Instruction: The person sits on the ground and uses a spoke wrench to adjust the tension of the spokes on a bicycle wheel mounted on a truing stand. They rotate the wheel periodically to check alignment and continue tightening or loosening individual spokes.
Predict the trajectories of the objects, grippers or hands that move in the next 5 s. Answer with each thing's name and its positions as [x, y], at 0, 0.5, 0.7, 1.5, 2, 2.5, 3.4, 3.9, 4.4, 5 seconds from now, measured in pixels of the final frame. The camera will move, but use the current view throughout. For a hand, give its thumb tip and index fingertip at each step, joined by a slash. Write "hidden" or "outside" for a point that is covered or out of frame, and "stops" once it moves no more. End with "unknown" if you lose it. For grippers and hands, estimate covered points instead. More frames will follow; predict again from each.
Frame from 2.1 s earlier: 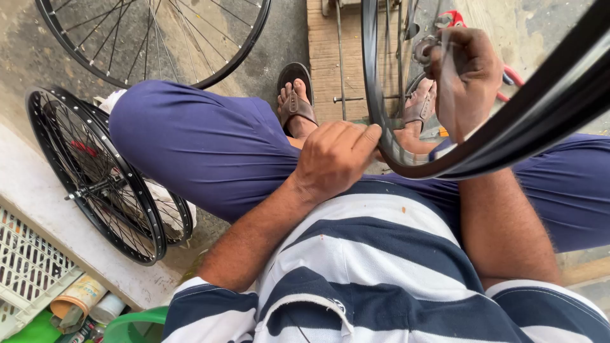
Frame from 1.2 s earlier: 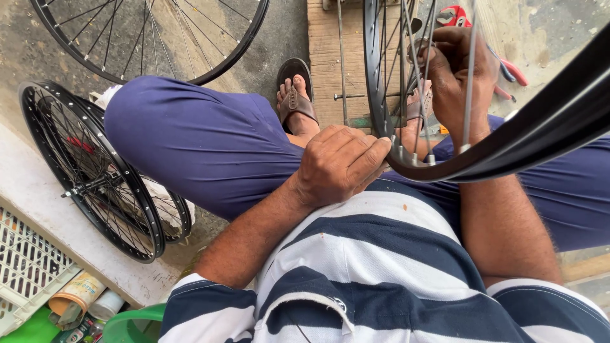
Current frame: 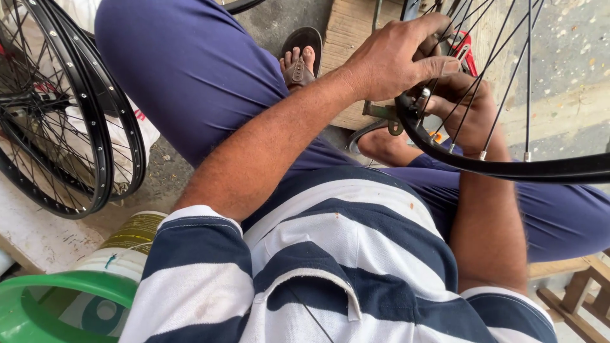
black spoked bicycle wheel: [510, 76] [512, 72] [510, 69] [518, 68] [525, 71] [522, 72] [520, 65] [519, 68] [571, 88] [516, 103]
round metal spoke wrench: [423, 96] [429, 88] [454, 76] [425, 87] [447, 122] [425, 91] [416, 88] [424, 90] [440, 86] [460, 80]
left hand: [456, 68]/[446, 30] [455, 65]/[444, 26] [456, 52]/[447, 41] [464, 68]/outside [483, 83]/outside [466, 72]/outside [435, 64]/[435, 64] [431, 113]/[420, 84] [502, 98]/[490, 83] [405, 146]/[414, 124]
right hand: [421, 99]/[421, 79] [423, 97]/[441, 89] [452, 80]/[461, 59] [423, 90]/[424, 79] [481, 131]/[455, 85] [419, 95]/[424, 76] [417, 94]/[428, 74] [442, 83]/[439, 83] [422, 97]/[431, 82] [473, 76]/[472, 79]

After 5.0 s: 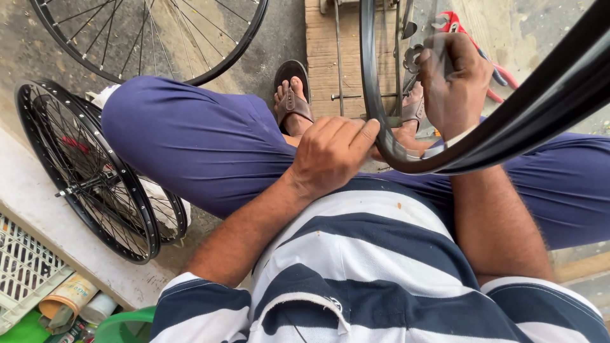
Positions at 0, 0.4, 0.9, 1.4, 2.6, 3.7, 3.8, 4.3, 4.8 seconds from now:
black spoked bicycle wheel: [467, 67] [467, 70] [467, 71] [470, 74] [500, 85] [504, 86] [505, 86] [506, 85] [503, 80]
round metal spoke wrench: [416, 58] [415, 61] [415, 63] [416, 65] [430, 53] [417, 98] [417, 99] [414, 99] [418, 93]
left hand: [373, 144]/[372, 122] [377, 144]/[375, 125] [388, 169]/[381, 122] [384, 97]/[394, 52] [290, 116]/[288, 102] [282, 148]/[272, 120] [283, 150]/[273, 120] [310, 159]/[290, 120] [386, 204]/[365, 147]
right hand: [427, 49]/[428, 51] [426, 55]/[428, 54] [428, 58]/[428, 50] [422, 54]/[425, 52] [437, 54]/[439, 50] [416, 108]/[413, 100] [415, 106]/[413, 103] [416, 91]/[416, 95] [421, 89]/[418, 97]

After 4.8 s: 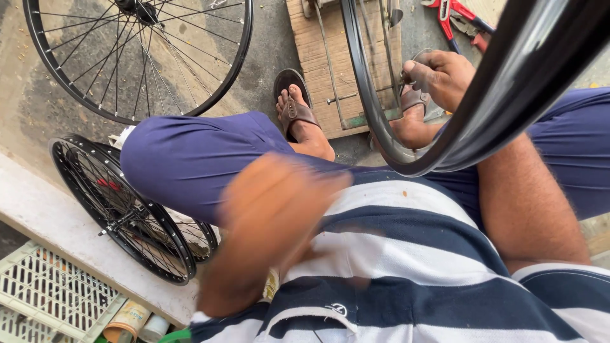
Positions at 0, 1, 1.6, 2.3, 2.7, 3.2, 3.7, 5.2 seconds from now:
black spoked bicycle wheel: [457, 62] [450, 60] [445, 60] [447, 29] [484, 17] [471, 13] [451, 12] [453, 18]
round metal spoke wrench: [408, 72] [407, 67] [410, 64] [376, 100] [387, 85] [383, 84] [379, 83] [370, 75]
left hand: [364, 211]/[331, 158] [398, 167]/[377, 141] [393, 171]/[373, 141] [395, 73]/[360, 13] [391, 69]/[359, 16] [392, 65]/[355, 7] [388, 71]/[352, 6] [379, 48]/[352, 4]
right hand: [409, 68]/[410, 75] [405, 59]/[411, 66] [409, 61]/[414, 62] [377, 95]/[379, 74] [380, 89]/[378, 76] [357, 98]/[370, 78] [388, 75]/[396, 60] [351, 77]/[360, 64]

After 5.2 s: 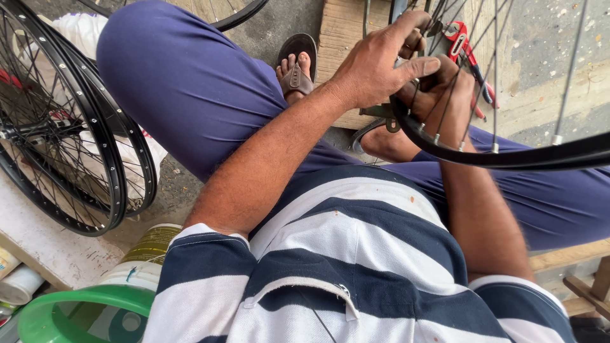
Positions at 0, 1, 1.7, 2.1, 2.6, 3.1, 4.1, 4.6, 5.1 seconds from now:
black spoked bicycle wheel: [505, 71] [500, 70] [503, 68] [509, 66] outside [514, 80] [519, 79] [540, 66] [512, 48]
round metal spoke wrench: [416, 84] [416, 86] [415, 80] [413, 86] [448, 59] [458, 61] [451, 63] [427, 73] [417, 77]
left hand: [436, 65]/[427, 16] [427, 56]/[428, 44] [428, 91]/[415, 73] [422, 86]/[410, 58] [526, 185]/[523, 141] [398, 152]/[407, 124] [413, 160]/[416, 135] [436, 115]/[429, 80] [446, 48]/outside
right hand: [401, 77]/[410, 71] [421, 87]/[424, 68] [427, 95]/[435, 73] [425, 91]/[419, 74] [448, 61]/[458, 53] [465, 65]/[472, 60] [460, 65]/[465, 59] [432, 84]/[432, 66] [416, 82]/[421, 70]

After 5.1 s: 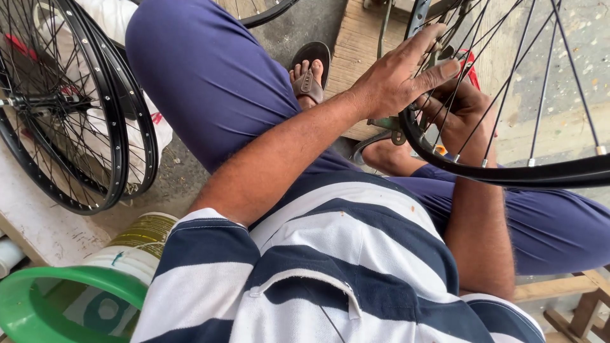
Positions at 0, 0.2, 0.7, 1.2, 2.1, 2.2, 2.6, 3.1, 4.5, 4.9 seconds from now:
black spoked bicycle wheel: [510, 81] [511, 84] [515, 80] [513, 81] [514, 85] [514, 86] [511, 85] [510, 88] [604, 92] [520, 104]
round metal spoke wrench: [421, 97] [422, 100] [421, 98] [427, 94] [425, 98] [427, 95] [423, 97] [422, 100] hidden [461, 80]
left hand: [451, 73]/[439, 20] [447, 76]/[439, 24] [447, 77]/[440, 23] [447, 71]/[442, 23] [446, 80]/[444, 34] [447, 79]/[444, 34] [447, 82]/[443, 34] [437, 74]/[442, 62] [550, 202]/[543, 163] [405, 148]/[411, 133]
right hand: [421, 102]/[426, 91] [422, 105]/[421, 91] [419, 97]/[427, 100] [428, 96]/[427, 83] [419, 99]/[421, 89] [418, 89]/[424, 82] [436, 94]/[438, 87] [419, 94]/[426, 83] [438, 88]/[445, 85] [468, 82]/[478, 78]

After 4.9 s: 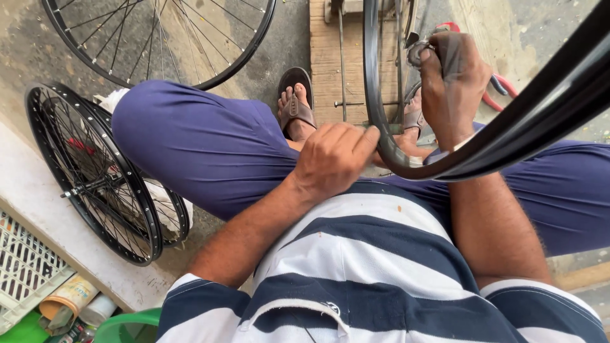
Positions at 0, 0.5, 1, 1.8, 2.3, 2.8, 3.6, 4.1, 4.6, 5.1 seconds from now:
black spoked bicycle wheel: [472, 67] [470, 71] [469, 70] [464, 64] [468, 51] [465, 48] [461, 47] [468, 44] outside outside
round metal spoke wrench: [420, 53] [418, 59] [418, 55] [382, 84] [378, 92] [382, 90] [385, 82] [377, 78] hidden hidden
left hand: [373, 146]/[373, 130] [382, 149]/[381, 132] [393, 166]/[387, 145] [367, 77]/[353, 42] [390, 64]/[374, 18] [389, 64]/[375, 20] [380, 62]/[379, 41] [391, 79]/[377, 77] [392, 81]/[372, 59] [446, 165]/[436, 111]
right hand: [429, 53]/[437, 45] [425, 52]/[429, 47] [426, 52]/[434, 52] [388, 85]/[386, 69] [376, 93]/[369, 76] [384, 99]/[388, 86] [384, 80]/[389, 64] [386, 94]/[381, 76] [387, 102]/[378, 78] [386, 89]/[389, 80]

